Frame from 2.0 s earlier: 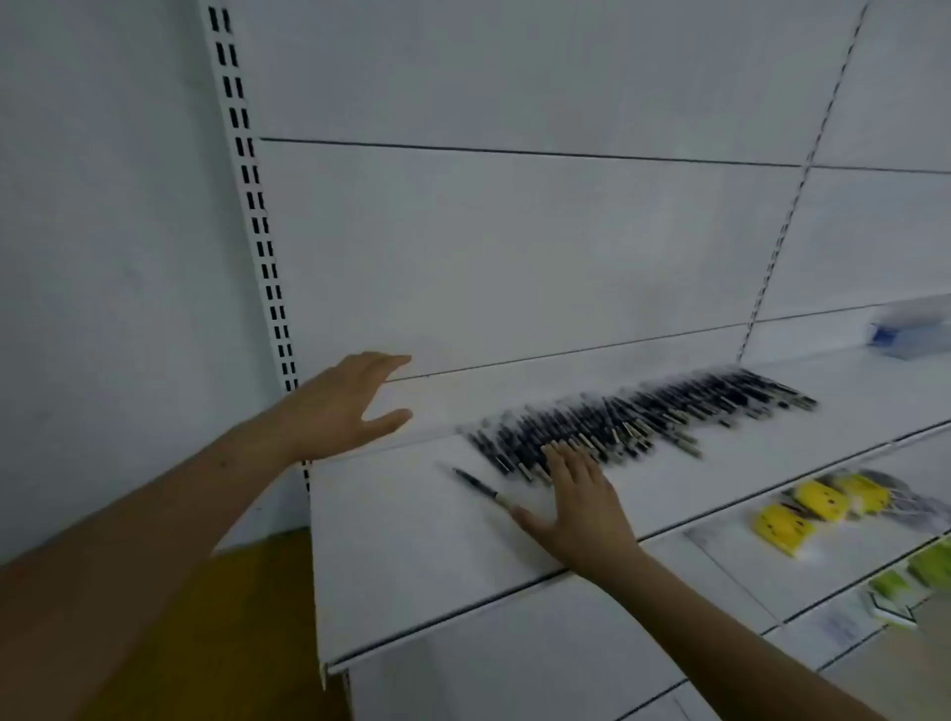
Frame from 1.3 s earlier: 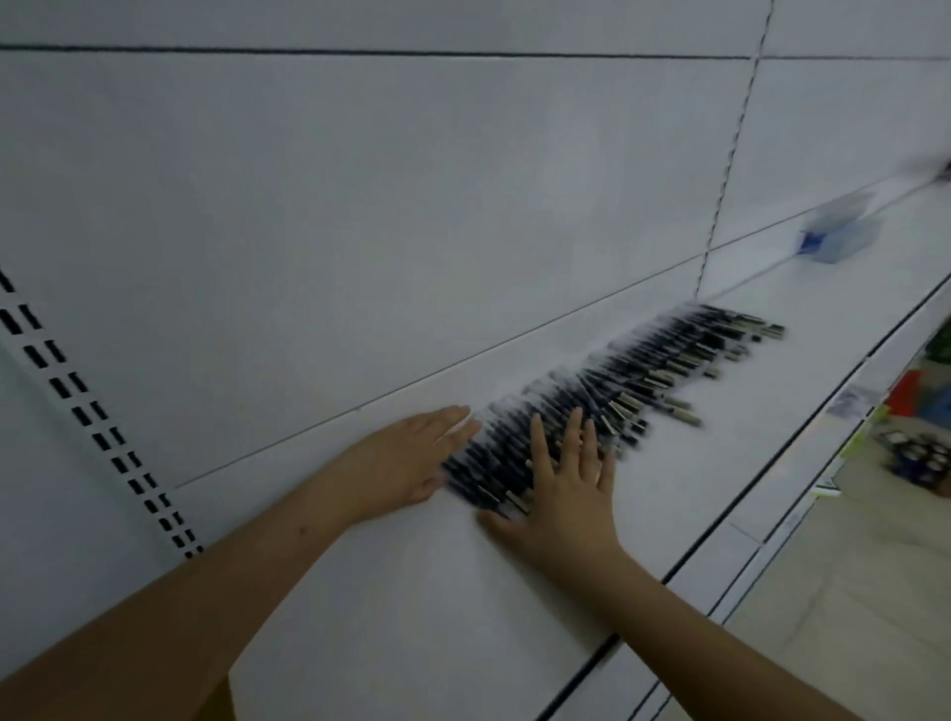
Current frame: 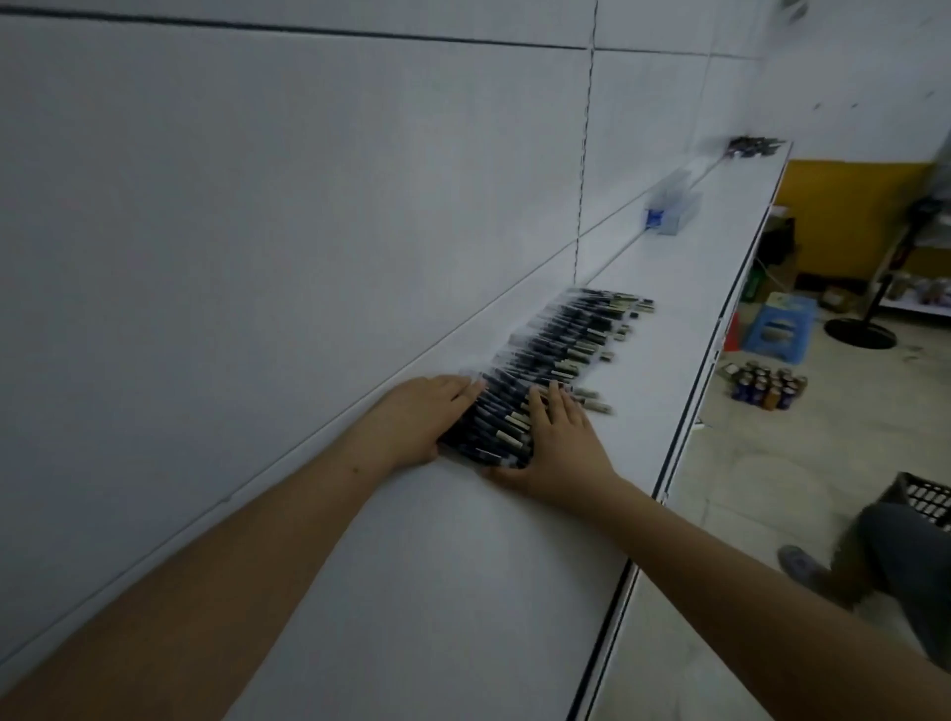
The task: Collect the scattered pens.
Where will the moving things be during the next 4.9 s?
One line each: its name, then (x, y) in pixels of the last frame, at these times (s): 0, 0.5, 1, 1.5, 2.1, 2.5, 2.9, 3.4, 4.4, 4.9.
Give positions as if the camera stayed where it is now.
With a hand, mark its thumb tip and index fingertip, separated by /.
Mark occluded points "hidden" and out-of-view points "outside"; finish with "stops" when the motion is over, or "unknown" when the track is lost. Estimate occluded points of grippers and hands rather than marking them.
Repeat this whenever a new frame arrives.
pile of black pens: (538, 372) (558, 353) (546, 364) (557, 356) (514, 385) (514, 385) (525, 381) (517, 391) (486, 418) (466, 436)
left hand: (438, 439)/(483, 373) (461, 396)/(497, 348) (458, 440)/(476, 370) (604, 369)/(576, 322) (680, 320)/(636, 296) (641, 289)/(596, 274) (644, 276)/(594, 270) (635, 283)/(598, 289) (609, 301)/(585, 304) (599, 316)/(567, 316)
right hand: (482, 463)/(534, 377) (515, 420)/(549, 348) (531, 449)/(555, 358) (630, 346)/(632, 278) (707, 237)/(698, 194) (635, 217)/(615, 180) (618, 262)/(588, 237) (612, 291)/(581, 275) (593, 315)/(549, 308) (576, 331)/(540, 312)

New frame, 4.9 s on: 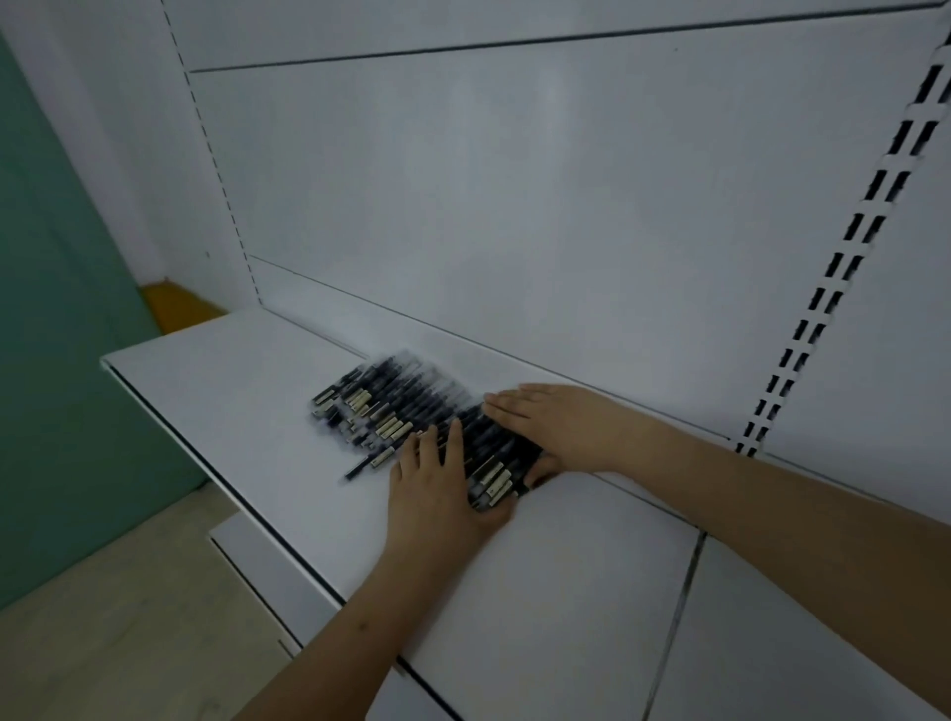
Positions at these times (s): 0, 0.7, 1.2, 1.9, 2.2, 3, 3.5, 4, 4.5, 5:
pile of black pens: (423, 424) (429, 431) (418, 418) (425, 424) (428, 426) (424, 423) (423, 418) (421, 414) (395, 408) (395, 408)
left hand: (515, 489)/(451, 410) (508, 506)/(445, 418) (480, 477)/(431, 400) (445, 442)/(406, 385) (455, 457)/(411, 389) (473, 506)/(441, 439) (511, 495)/(463, 417) (511, 494)/(460, 444) (500, 494)/(465, 454) (487, 487)/(471, 455)
right hand: (515, 479)/(481, 396) (524, 495)/(481, 395) (497, 459)/(454, 384) (461, 412)/(424, 360) (477, 432)/(438, 363) (532, 488)/(519, 411) (544, 482)/(556, 431) (546, 480)/(558, 431) (541, 479)/(554, 430) (546, 473)/(568, 411)

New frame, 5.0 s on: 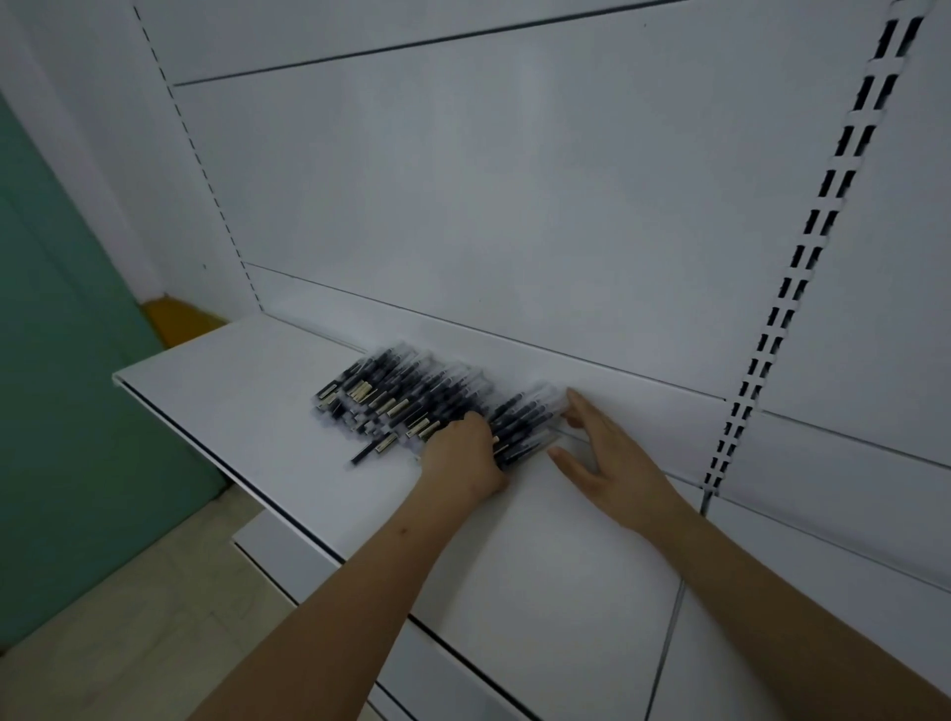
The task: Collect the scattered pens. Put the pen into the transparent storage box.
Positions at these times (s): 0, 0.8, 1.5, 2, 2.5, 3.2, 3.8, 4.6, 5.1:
bunch of black pens: (516, 427) (507, 403) outside hidden hidden hidden outside outside outside
left hand: (496, 467)/(478, 438) (505, 457)/(491, 426) outside unknown
right hand: (552, 447)/(568, 388) (579, 427)/(590, 388) outside unknown

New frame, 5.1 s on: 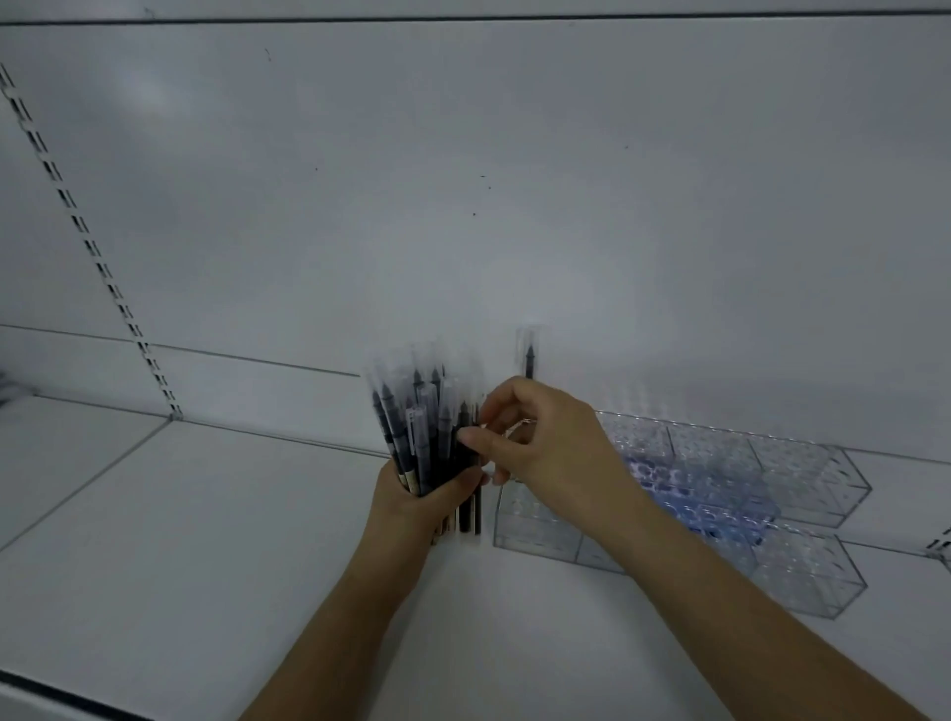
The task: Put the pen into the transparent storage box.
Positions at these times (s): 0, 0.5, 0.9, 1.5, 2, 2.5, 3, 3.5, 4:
bunch of black pens: (426, 440) (433, 446) (422, 438) (443, 447) (448, 447) (450, 447) (451, 449) (436, 450) (439, 449)
black pen with clear cap: (478, 464) (506, 454) (567, 365) (537, 386) (533, 398) (533, 402) (532, 392) stops
black pen with clear cap: hidden hidden hidden hidden hidden hidden hidden (476, 482) (561, 381)
left hand: (484, 465)/(482, 424) (486, 482)/(492, 459) (470, 471)/(474, 457) (490, 480)/(486, 430) (503, 478)/(497, 429) (496, 481)/(495, 426) (494, 487)/(493, 437) (487, 491)/(487, 475) (492, 481)/(482, 476)
right hand: (459, 432)/(480, 419) (503, 413)/(508, 417) (576, 334)/(588, 349) (530, 355)/(543, 372) (519, 373)/(544, 394) (562, 345)/(524, 325) (553, 335)/(531, 325) (470, 434)/(485, 419) (580, 331)/(590, 334)

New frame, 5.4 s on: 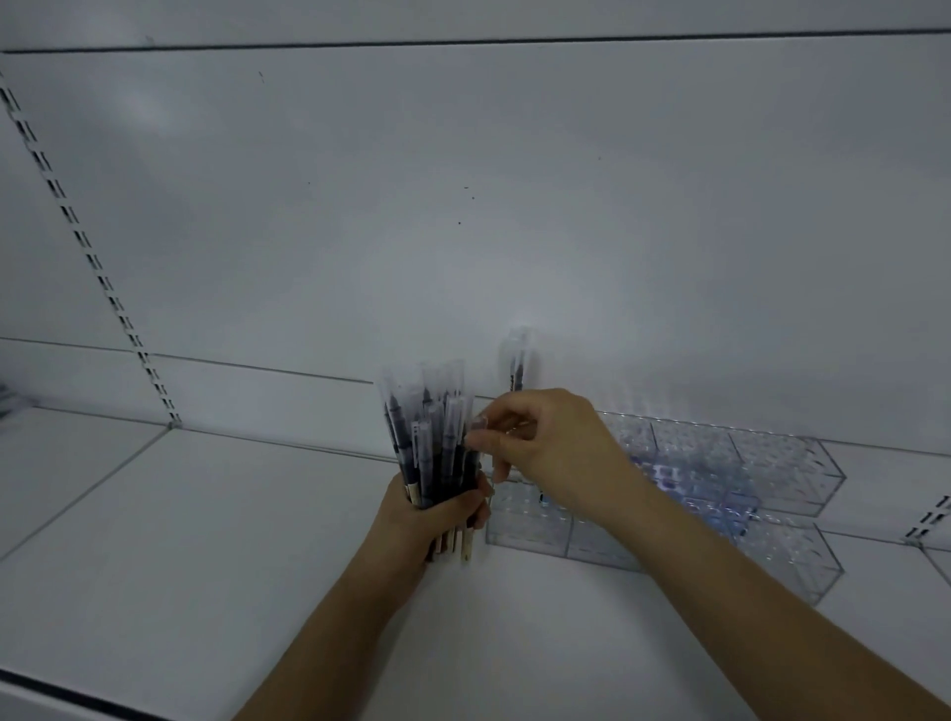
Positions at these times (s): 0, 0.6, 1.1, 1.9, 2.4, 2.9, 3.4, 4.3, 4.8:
black pen with clear cap: (471, 479) (570, 353) (549, 364) (540, 381) stops
black pen with clear cap: hidden hidden hidden (472, 467) (488, 467) (582, 345) (545, 383) (532, 388) (532, 388)
black pen with clear cap: hidden hidden hidden hidden hidden hidden hidden (510, 424) (558, 370)
left hand: (484, 492)/(486, 478) (484, 498)/(483, 498) (483, 492)/(479, 492) (492, 500)/(488, 487) (502, 502)/(494, 492) (489, 495)/(485, 489) (488, 493)/(487, 478) (494, 502)/(492, 483) (481, 494)/(484, 484)
right hand: (467, 434)/(477, 435) (593, 310)/(593, 313) (564, 319)/(561, 329) (470, 435)/(484, 431) (484, 435)/(489, 435) (612, 292)/(608, 301) (554, 333)/(559, 351) (520, 389)/(520, 395) (574, 333)/(575, 346)

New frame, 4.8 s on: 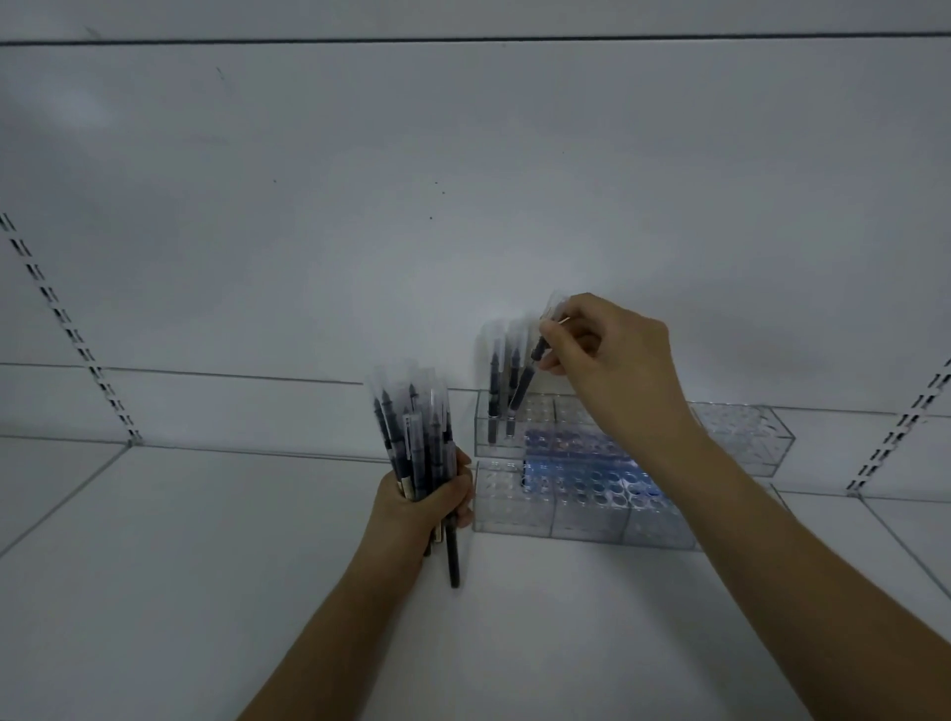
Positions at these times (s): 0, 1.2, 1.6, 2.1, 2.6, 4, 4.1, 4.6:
bunch of black pens: (419, 453) (461, 478) (440, 462) (431, 457) (426, 455) stops
black pen with clear cap: (535, 357) (513, 390) stops
black pen with clear cap: hidden (482, 524) (580, 343) (543, 360) (530, 372) stops
left hand: (467, 483)/(469, 472) (506, 512)/(501, 507) (493, 506)/(490, 489) (481, 498)/(480, 479) (478, 494)/(476, 477) (461, 505)/(474, 479) stops
right hand: (548, 320)/(550, 332) (489, 466)/(492, 461) (620, 278)/(622, 273) (553, 302)/(551, 288) (529, 317)/(538, 323) (549, 336)/(549, 344) (537, 339)/(544, 354) (535, 342)/(548, 358)

